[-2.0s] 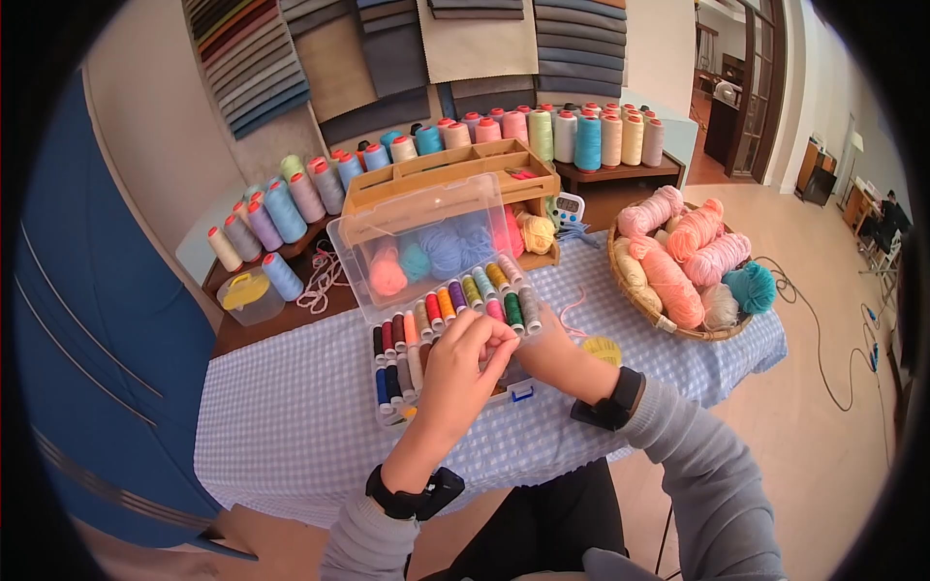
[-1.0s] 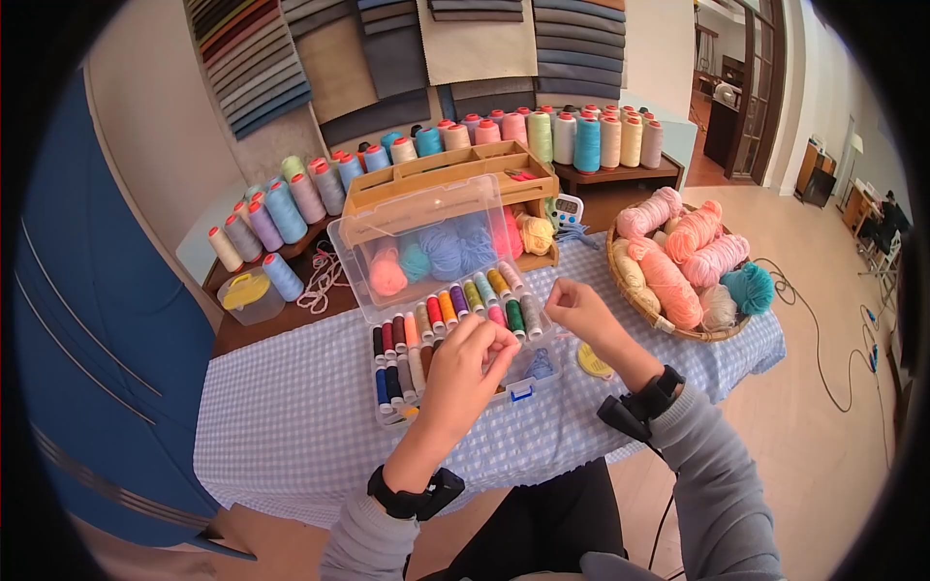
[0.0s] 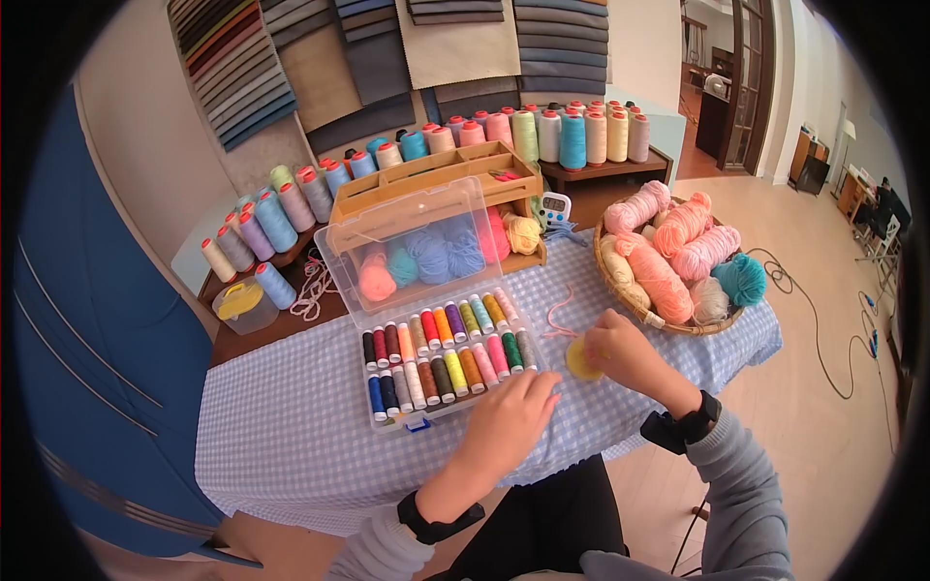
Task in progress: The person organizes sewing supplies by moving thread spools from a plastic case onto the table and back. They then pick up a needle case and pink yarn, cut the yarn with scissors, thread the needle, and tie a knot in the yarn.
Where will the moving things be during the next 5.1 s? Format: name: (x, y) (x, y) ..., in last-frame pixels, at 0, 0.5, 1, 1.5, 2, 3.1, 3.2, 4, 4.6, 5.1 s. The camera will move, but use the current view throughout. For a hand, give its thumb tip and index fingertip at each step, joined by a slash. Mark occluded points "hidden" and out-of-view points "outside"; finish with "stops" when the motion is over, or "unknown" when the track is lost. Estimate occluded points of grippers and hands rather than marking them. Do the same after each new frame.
round yellow needle case: (583, 359) (598, 379) (562, 378) (505, 379) (499, 386) (509, 392) (509, 391) (506, 390) (506, 388) (491, 380)
left hand: (553, 396)/(550, 383) (564, 410)/(555, 385) (547, 398)/(540, 395) (495, 393)/(491, 385) (493, 397)/(489, 393) (501, 406)/(497, 392) (500, 406)/(496, 392) (500, 403)/(495, 394) (500, 402)/(495, 391) (492, 394)/(491, 381)
right hand: (596, 356)/(594, 352) (601, 361)/(603, 357) (581, 359)/(584, 354) (558, 366)/(560, 358) (554, 368)/(553, 361) (565, 378)/(551, 368) (564, 378)/(549, 366) (537, 371)/(543, 358) (541, 373)/(543, 359) (540, 380)/(522, 356)

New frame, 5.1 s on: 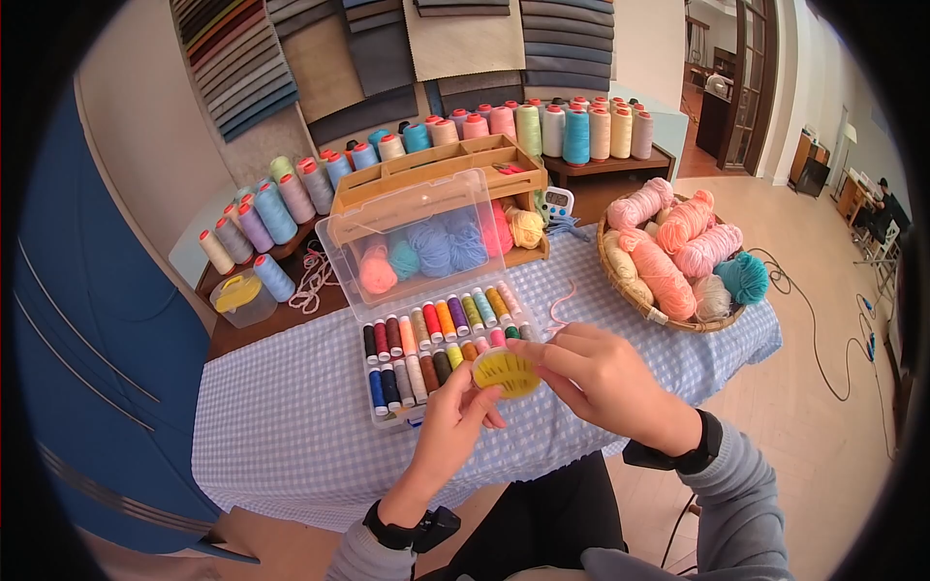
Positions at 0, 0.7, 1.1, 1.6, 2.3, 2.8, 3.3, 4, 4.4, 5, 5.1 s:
round yellow needle case: (506, 373) (501, 364) (500, 364) (500, 377) (497, 387) (490, 366) (428, 335) (277, 355) stops
short pink yarn strand: (558, 308) (558, 308) (558, 308) (558, 308) (558, 308) (558, 308) (558, 308) (572, 328) (556, 314) hidden hidden
left hand: (497, 389)/(496, 376) (495, 380)/(496, 360) (479, 371)/(492, 372) (485, 383)/(491, 365) (478, 386)/(484, 376) (480, 376)/(478, 379) (404, 348)/(398, 345) (263, 351)/(255, 346) (325, 299)/(327, 286) (327, 293)/(346, 283) (330, 293)/(352, 284)
right hand: (547, 374)/(530, 349) (527, 367)/(537, 359) (523, 374)/(533, 358) (528, 377)/(536, 365) (522, 388)/(528, 372) (517, 376)/(523, 364) (545, 338)/(537, 332) (569, 308)/(568, 300) (585, 347)/(597, 338) (529, 223)/(517, 220) (526, 227)/(510, 227)

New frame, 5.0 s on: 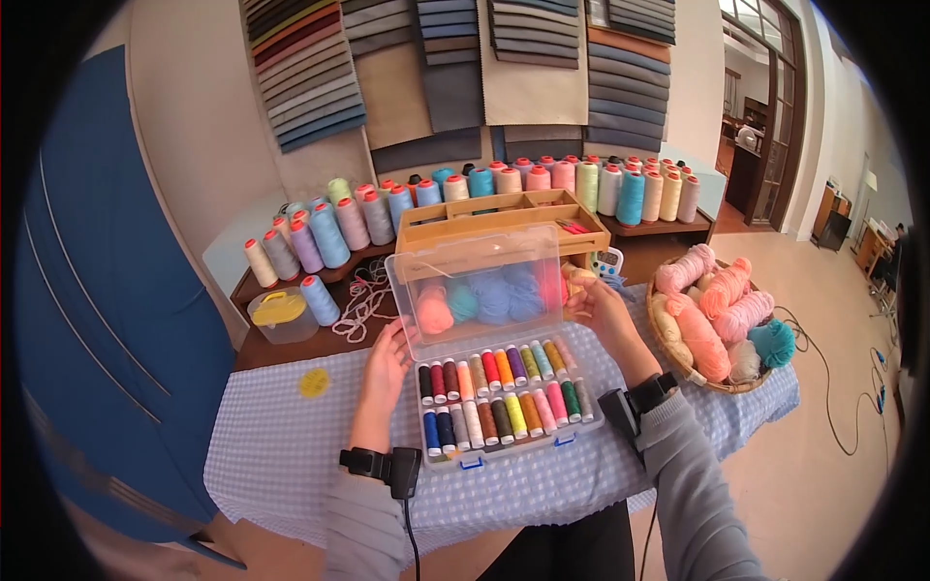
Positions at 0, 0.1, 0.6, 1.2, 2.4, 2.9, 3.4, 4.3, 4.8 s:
clear plastic case of thread spools: (497, 372) (495, 372) (498, 378) (502, 401) (501, 399) (494, 395) (368, 409) (235, 433) (240, 433)
left hand: (386, 328)/(403, 319) (389, 328)/(410, 321) (385, 324)/(414, 320) (380, 335)/(397, 345) (443, 467)/(420, 443) (435, 441)/(433, 424) (287, 460)/(303, 449) (180, 444)/(196, 449) (219, 395)/(220, 379)
right hand: (591, 283)/(579, 278) (587, 286)/(571, 284) (573, 295)/(541, 304) (574, 302)/(557, 307) (560, 329)/(560, 342) (563, 336)/(563, 346) (563, 333)/(540, 342) stops

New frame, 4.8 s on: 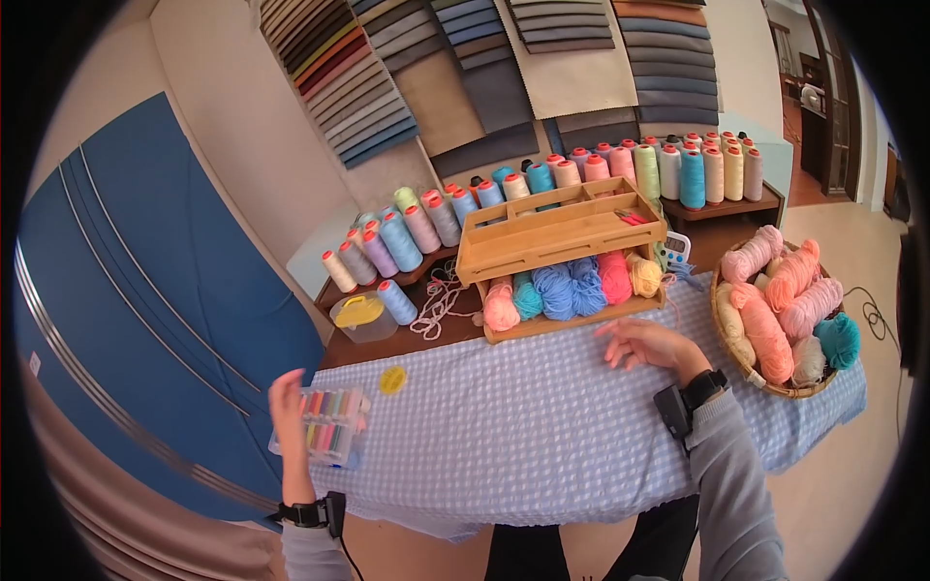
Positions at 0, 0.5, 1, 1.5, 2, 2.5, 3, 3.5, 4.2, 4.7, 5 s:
left hand: (298, 392)/(299, 378) (405, 374)/(406, 368) (485, 356)/(488, 352) (529, 321)/(537, 309) (509, 315)/(538, 305) (542, 326)/(557, 310) (540, 327)/(553, 312) (541, 326)/(554, 312) (508, 320)/(550, 307) (508, 320)/(552, 305) (519, 321)/(569, 305)

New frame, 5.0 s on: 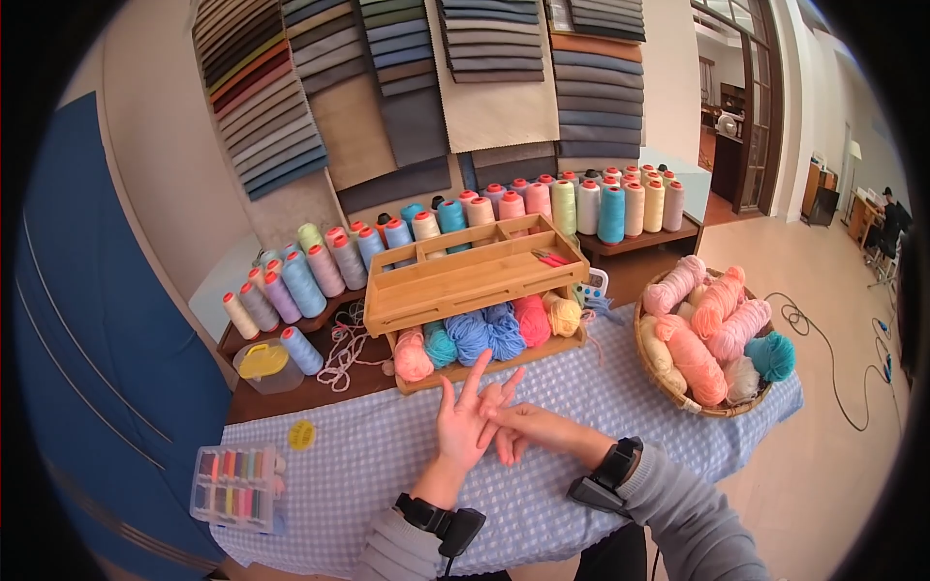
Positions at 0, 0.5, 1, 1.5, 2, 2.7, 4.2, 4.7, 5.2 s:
peach thread cone: (634, 208) (634, 208) (634, 208) (634, 208) (634, 208) (634, 208) (634, 208) (630, 190) (586, 193)
left hand: (438, 376)/(488, 354) (447, 379)/(503, 357) (451, 379)/(507, 360) (455, 381)/(508, 360) (490, 390)/(506, 364) (481, 397)/(468, 353) (481, 386)/(468, 357) (495, 391)/(492, 362) (494, 390)/(490, 363)
right hand: (492, 414)/(487, 446) (489, 423)/(490, 449) (491, 420)/(492, 450) (493, 425)/(494, 451) (492, 429)/(492, 450) (503, 415)/(489, 419) (628, 227)/(638, 222) (631, 215)/(619, 181) (636, 208)/(621, 184)

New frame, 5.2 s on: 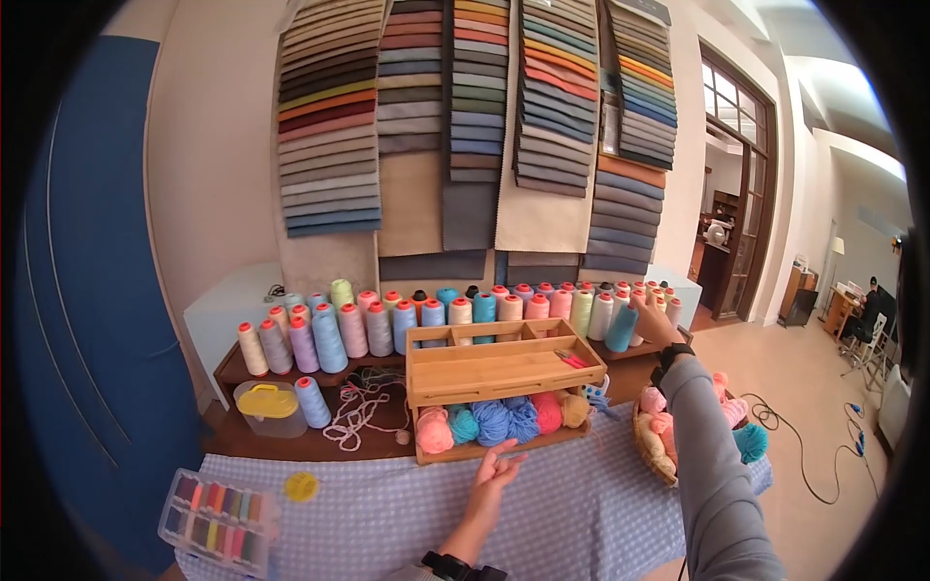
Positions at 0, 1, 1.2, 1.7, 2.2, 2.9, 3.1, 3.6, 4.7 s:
teal thread cone: (622, 325) (491, 290) (478, 316) (489, 323) (474, 325) stops
peach thread cone: (605, 305) (508, 307) (501, 329) hidden hidden (505, 326) stops
left hand: (519, 467)/(516, 443) (519, 469)/(516, 444) (523, 468)/(519, 442) (527, 471)/(523, 442) (529, 473)/(525, 444) (526, 470)/(530, 452) (528, 469)/(534, 454) (530, 469)/(538, 460) (529, 469)/(537, 463)
right hand: (644, 321)/(634, 299) (509, 290)/(515, 266) (493, 314)/(497, 289) (496, 323)/(500, 299) (482, 336)/(476, 317) (542, 300)/(534, 280) (608, 317)/(601, 296) (658, 343)/(652, 319) (666, 325)/(664, 293)

